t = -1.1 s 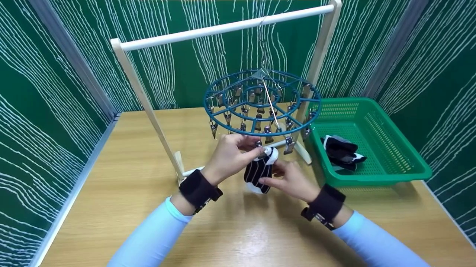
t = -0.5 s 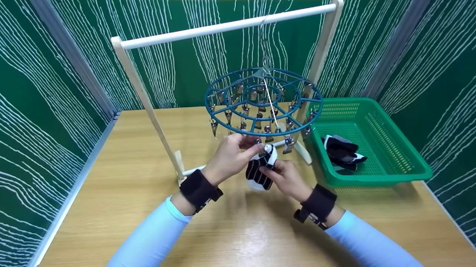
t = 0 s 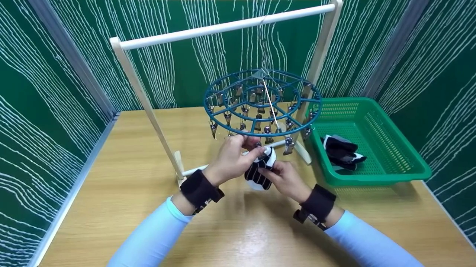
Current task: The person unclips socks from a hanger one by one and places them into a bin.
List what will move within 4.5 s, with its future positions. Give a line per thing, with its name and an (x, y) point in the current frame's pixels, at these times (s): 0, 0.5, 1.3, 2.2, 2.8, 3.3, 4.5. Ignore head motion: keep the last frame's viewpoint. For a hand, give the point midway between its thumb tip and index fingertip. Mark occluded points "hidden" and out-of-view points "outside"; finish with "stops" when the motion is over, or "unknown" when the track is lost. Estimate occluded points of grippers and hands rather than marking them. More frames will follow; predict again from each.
black and white striped sock: (260, 168) (260, 172) (277, 175) (322, 156) (350, 130) (353, 114) (331, 138)
right hand: (269, 169) (270, 173) (291, 173) (335, 154) (364, 126) (367, 114) (354, 142)

